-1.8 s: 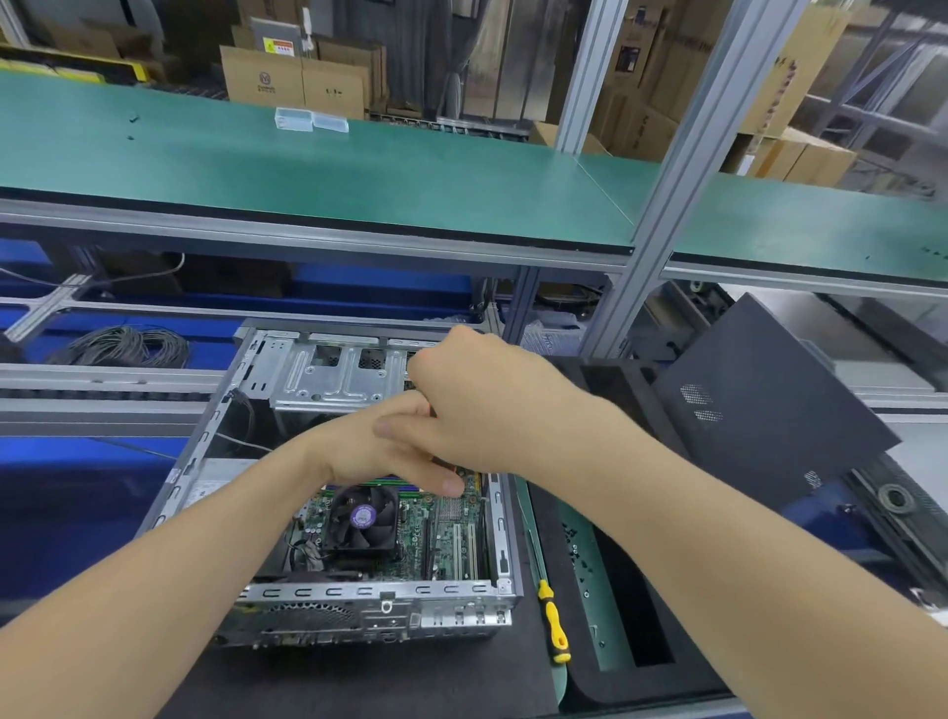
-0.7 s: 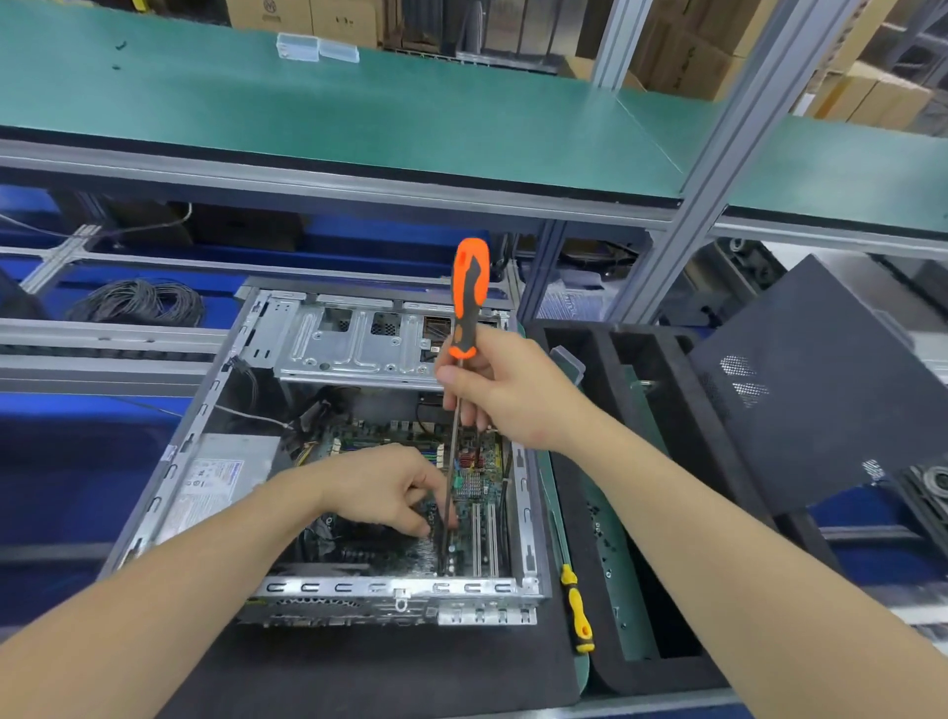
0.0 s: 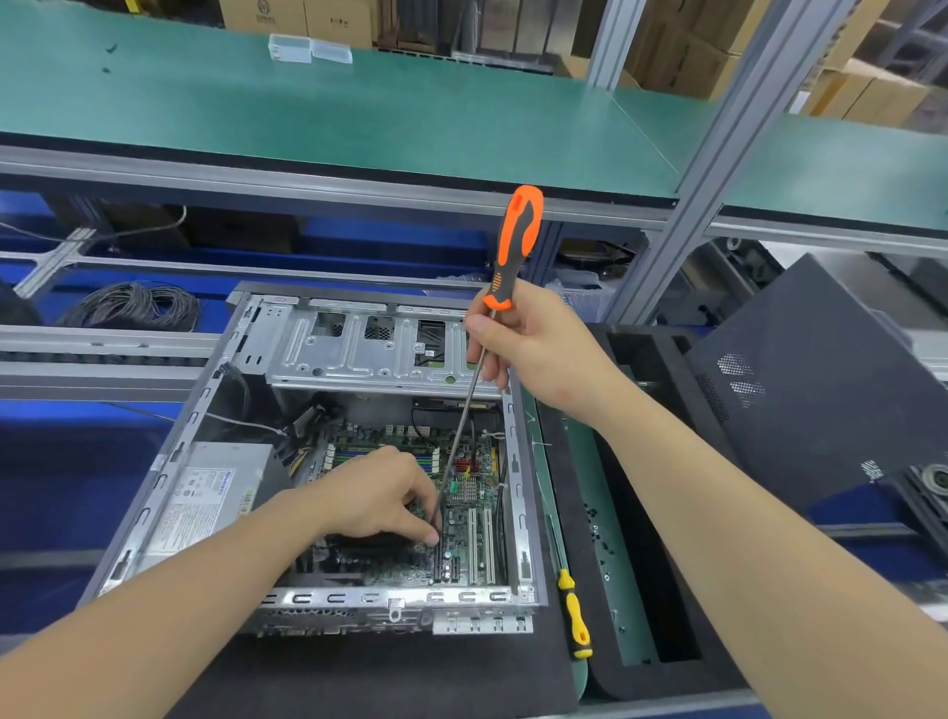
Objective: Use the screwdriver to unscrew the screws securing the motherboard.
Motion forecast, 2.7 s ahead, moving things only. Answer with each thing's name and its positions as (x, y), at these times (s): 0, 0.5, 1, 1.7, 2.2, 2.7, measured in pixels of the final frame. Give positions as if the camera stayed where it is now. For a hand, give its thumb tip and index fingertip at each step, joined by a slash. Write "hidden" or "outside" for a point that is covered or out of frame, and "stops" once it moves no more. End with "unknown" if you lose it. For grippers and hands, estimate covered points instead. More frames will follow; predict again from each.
orange and black screwdriver: (504, 285) (465, 308) (450, 361) (431, 366) stops
left hand: (444, 537)/(432, 525) (411, 453)/(404, 463) (477, 474)/(478, 506) (468, 496)/(469, 520) stops
right hand: (479, 322)/(479, 329) (448, 340)/(459, 347) (427, 382)/(432, 368) (410, 365)/(422, 375) stops

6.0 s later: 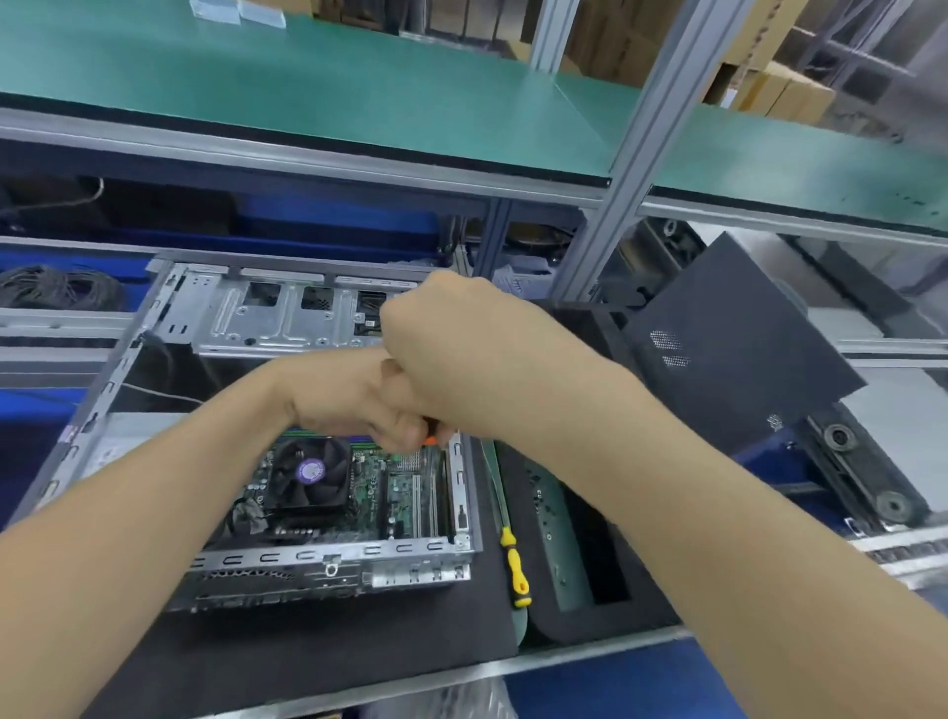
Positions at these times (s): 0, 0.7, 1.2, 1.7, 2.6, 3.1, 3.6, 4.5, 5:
orange and black screwdriver: (431, 437) (438, 427) (443, 418) (492, 457) (465, 430) (447, 450) (458, 427) (451, 441) (446, 416)

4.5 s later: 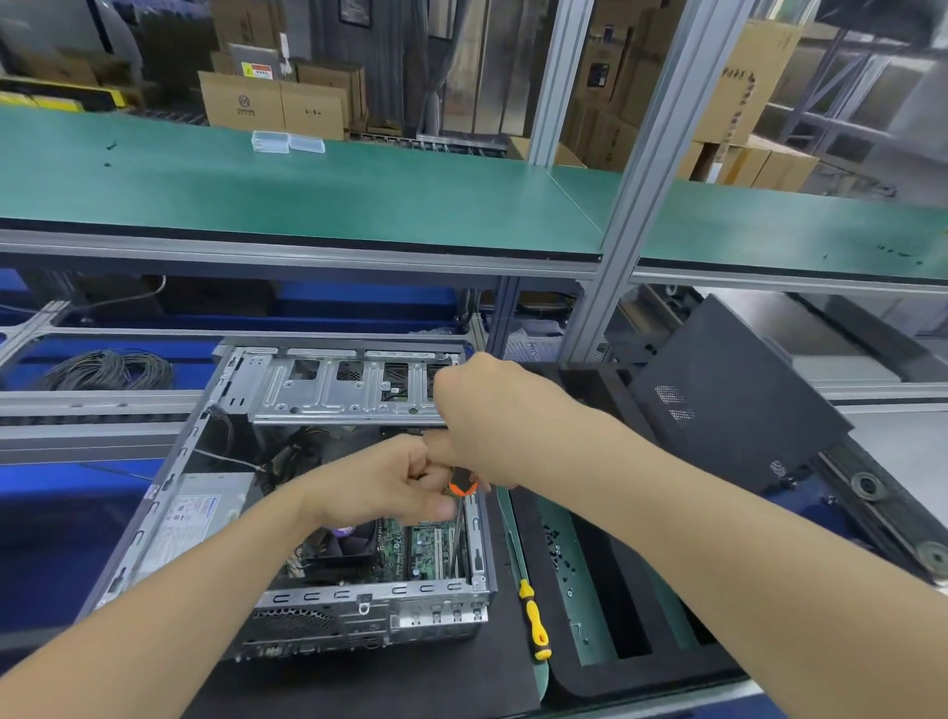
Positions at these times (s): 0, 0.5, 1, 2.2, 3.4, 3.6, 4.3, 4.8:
left hand: (463, 512)/(463, 505) (461, 510)/(482, 521) (458, 513)/(465, 524) (466, 507)/(474, 519) (463, 502)/(455, 504) (466, 509)/(437, 517) (464, 503)/(467, 516) (468, 510)/(414, 498)
right hand: (444, 423)/(471, 415) (456, 471)/(444, 456) (409, 411)/(457, 412) (406, 418)/(469, 412) (400, 450)/(459, 432) (424, 421)/(452, 414) (448, 470)/(441, 476) (441, 438)/(460, 431)

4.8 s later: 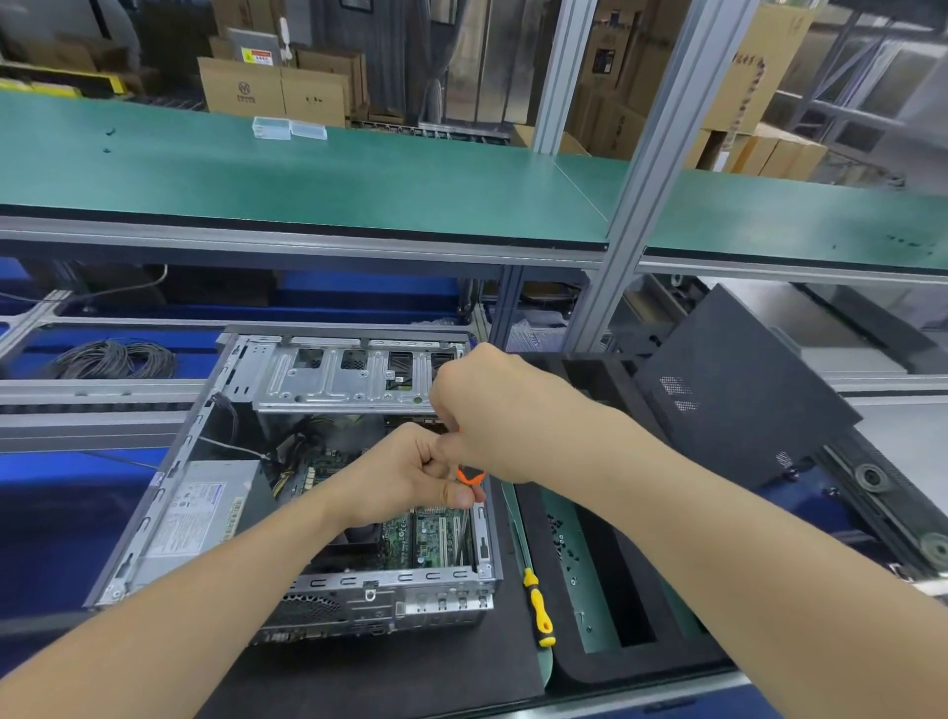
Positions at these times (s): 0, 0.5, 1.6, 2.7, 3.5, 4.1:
orange and black screwdriver: (470, 476) (433, 414) (438, 341) (402, 377) (411, 386) (412, 390)
left hand: (474, 498)/(420, 486) (456, 483)/(424, 476) (427, 539)/(435, 525) (434, 477)/(433, 487) (436, 490)/(434, 497) (437, 494)/(439, 498)
right hand: (448, 426)/(468, 419) (416, 442)/(423, 429) (433, 351)/(426, 333) (396, 387)/(395, 365) (403, 397)/(402, 375) (406, 400)/(401, 380)

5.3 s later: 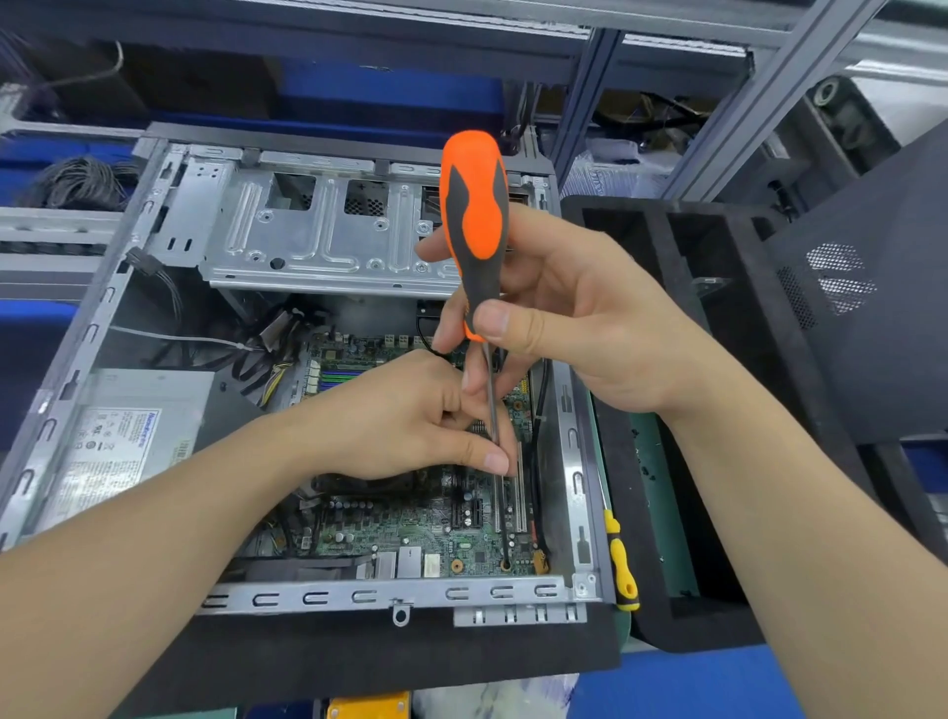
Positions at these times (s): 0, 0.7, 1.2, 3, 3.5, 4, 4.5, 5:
orange and black screwdriver: (481, 289) (549, 387) (645, 474) hidden (564, 358) (511, 260) (667, 30) (563, 148)
left hand: (511, 461)/(522, 461) (551, 503)/(574, 522) (577, 566)/(535, 571) (641, 525)/(583, 446) (543, 508)/(562, 500) (499, 457)/(511, 431) (479, 486)/(470, 460) (496, 422)/(504, 410)
right hand: (475, 310)/(438, 251) (475, 329)/(581, 329) (725, 471)/(709, 541) (589, 347)/(696, 389) (563, 378)/(522, 306) (466, 281)/(488, 306) (594, 37)/(587, 102) (511, 153)/(522, 196)

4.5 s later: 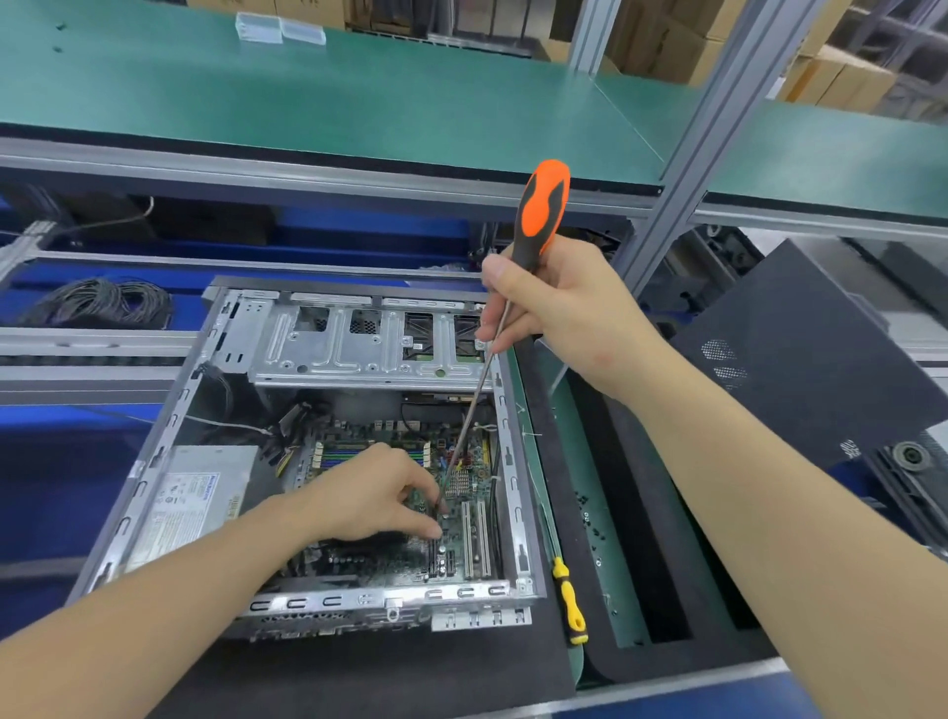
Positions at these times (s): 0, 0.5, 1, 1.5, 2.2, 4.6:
orange and black screwdriver: (526, 259) (485, 306) (425, 356) (434, 358) (446, 333) (576, 523)
left hand: (448, 527)/(442, 511) (458, 472)/(464, 465) (465, 489)/(456, 495) (471, 491)/(461, 495) (461, 529)/(462, 512) (504, 420)/(517, 391)
right hand: (492, 262)/(493, 287) (457, 309)/(466, 329) (403, 357)/(424, 378) (412, 361)/(431, 378) (425, 333)/(446, 354) (535, 510)/(535, 484)

